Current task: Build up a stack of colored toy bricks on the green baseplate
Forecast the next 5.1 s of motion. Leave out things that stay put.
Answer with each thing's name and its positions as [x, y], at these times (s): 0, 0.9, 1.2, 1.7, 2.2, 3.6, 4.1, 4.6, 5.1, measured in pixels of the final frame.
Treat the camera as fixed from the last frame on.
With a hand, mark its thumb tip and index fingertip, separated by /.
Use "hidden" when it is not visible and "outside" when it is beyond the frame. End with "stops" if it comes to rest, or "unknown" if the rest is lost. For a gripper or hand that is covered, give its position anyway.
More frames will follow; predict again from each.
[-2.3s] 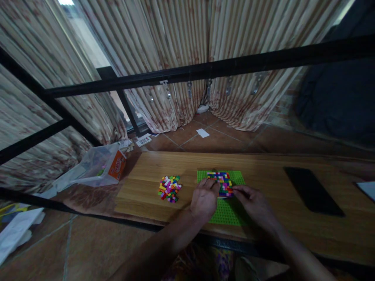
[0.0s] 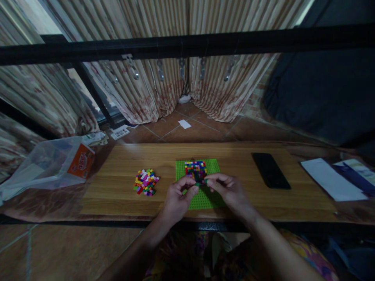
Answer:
small green brick: [205, 182] [193, 174] [194, 173] [193, 172] hidden hidden hidden hidden hidden
small green brick: [198, 184] [178, 184] [178, 184] [177, 183] [182, 183] [187, 174] [187, 175] hidden hidden
left hand: [198, 188]/[197, 189] [179, 187]/[179, 185] [178, 187]/[178, 185] [178, 186]/[178, 184] [181, 188]/[182, 181] [177, 194]/[180, 191] [179, 195]/[183, 194] [179, 196]/[184, 194] [177, 194]/[180, 190]
right hand: [208, 180]/[205, 181] [195, 173]/[192, 173] [195, 173]/[193, 173] [196, 176]/[192, 175] [186, 186]/[183, 181] [187, 174]/[187, 175] [187, 174]/[188, 174] [188, 177]/[185, 176] [189, 178]/[187, 174]

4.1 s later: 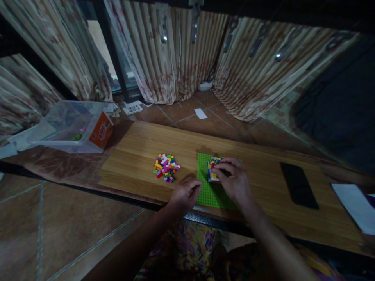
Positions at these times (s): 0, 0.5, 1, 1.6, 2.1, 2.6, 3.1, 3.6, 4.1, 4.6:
left hand: [201, 188]/[205, 188] [200, 189]/[205, 188] [199, 187]/[202, 183] [201, 190]/[202, 180] [199, 188]/[201, 181] [200, 188]/[202, 182] [200, 188]/[203, 183] [199, 190]/[203, 187] [153, 181]/[155, 174] [155, 174]/[159, 162]
right hand: [214, 168]/[213, 169] [215, 173]/[211, 170] [216, 174]/[212, 169] [206, 189]/[201, 187] [220, 169]/[215, 169] [219, 169]/[216, 169] [218, 164]/[223, 156] [218, 165]/[221, 158] [184, 175]/[180, 170] [171, 172]/[165, 169]

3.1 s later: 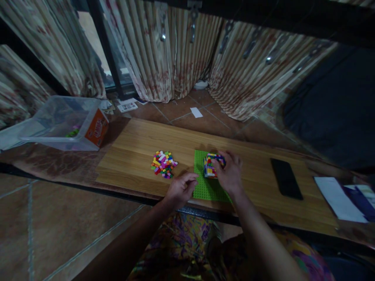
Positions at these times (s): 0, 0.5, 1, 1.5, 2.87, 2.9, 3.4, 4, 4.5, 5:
pale pink brick: hidden hidden hidden hidden [169, 163] [169, 162] [173, 163] [227, 175] [225, 169] [224, 168]
left hand: [197, 183]/[200, 178] [197, 184]/[200, 182] [151, 178]/[154, 170] [153, 170]/[156, 159] [160, 156]/[163, 149] [161, 155]/[165, 148] [169, 157]/[175, 152] stops
right hand: [214, 160]/[218, 153] [214, 161]/[217, 154] [182, 171]/[178, 166] [169, 168]/[163, 166] [169, 164]/[168, 163] [169, 164]/[168, 163] [172, 163]/[171, 164] [231, 178]/[228, 177] [231, 169]/[227, 170] [230, 169]/[226, 168]

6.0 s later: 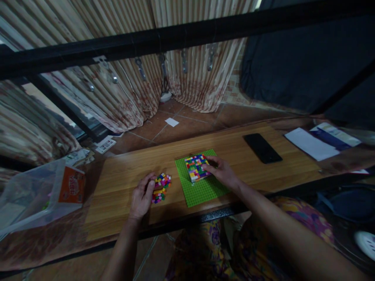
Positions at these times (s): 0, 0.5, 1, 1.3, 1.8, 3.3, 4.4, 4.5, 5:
left hand: [153, 182]/[154, 174] [153, 182]/[155, 174] [154, 182]/[155, 174] [153, 182]/[156, 175] [142, 181]/[149, 174] [143, 179]/[147, 174] [149, 181]/[148, 174] stops
right hand: [202, 166]/[202, 159] [202, 166]/[203, 160] [204, 164]/[206, 161] [221, 154]/[222, 158] [173, 201]/[169, 200] [208, 177]/[206, 174] [204, 173]/[202, 172] [203, 174]/[202, 172] [200, 174]/[199, 171]

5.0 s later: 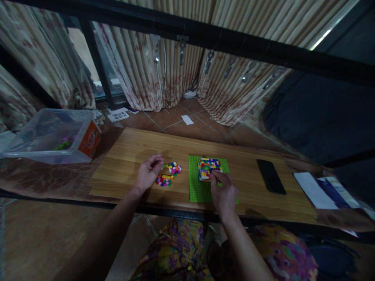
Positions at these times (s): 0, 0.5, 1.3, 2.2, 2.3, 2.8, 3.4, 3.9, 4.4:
orange brick: hidden hidden hidden hidden hidden [167, 176] [222, 178] [219, 172] [221, 168]
left hand: [163, 162]/[163, 157] [163, 163]/[163, 157] [163, 163]/[163, 157] [155, 157]/[161, 155] [155, 157]/[160, 155] [155, 157]/[160, 156] [157, 157]/[160, 155] stops
right hand: [213, 175]/[211, 172] [214, 175]/[211, 172] [215, 176]/[210, 172] [167, 180]/[163, 176] [168, 179]/[164, 178] [170, 178]/[166, 179] [226, 182]/[222, 178] [222, 173]/[218, 174] [224, 168]/[221, 167]

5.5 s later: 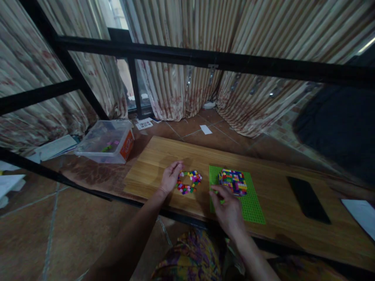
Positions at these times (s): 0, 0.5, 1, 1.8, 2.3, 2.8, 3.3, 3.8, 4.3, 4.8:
small dark red brick: hidden hidden hidden [243, 192] [241, 187] [239, 184] [241, 186] [245, 192] [241, 190] [240, 189]
right hand: [214, 192]/[210, 188] [195, 191]/[189, 187] [208, 191]/[202, 188] [248, 192]/[246, 191] [244, 189]/[242, 187] [242, 188]/[238, 186] [245, 189]/[242, 188] [250, 191]/[250, 190] [246, 196]/[239, 188] [246, 194]/[238, 189]

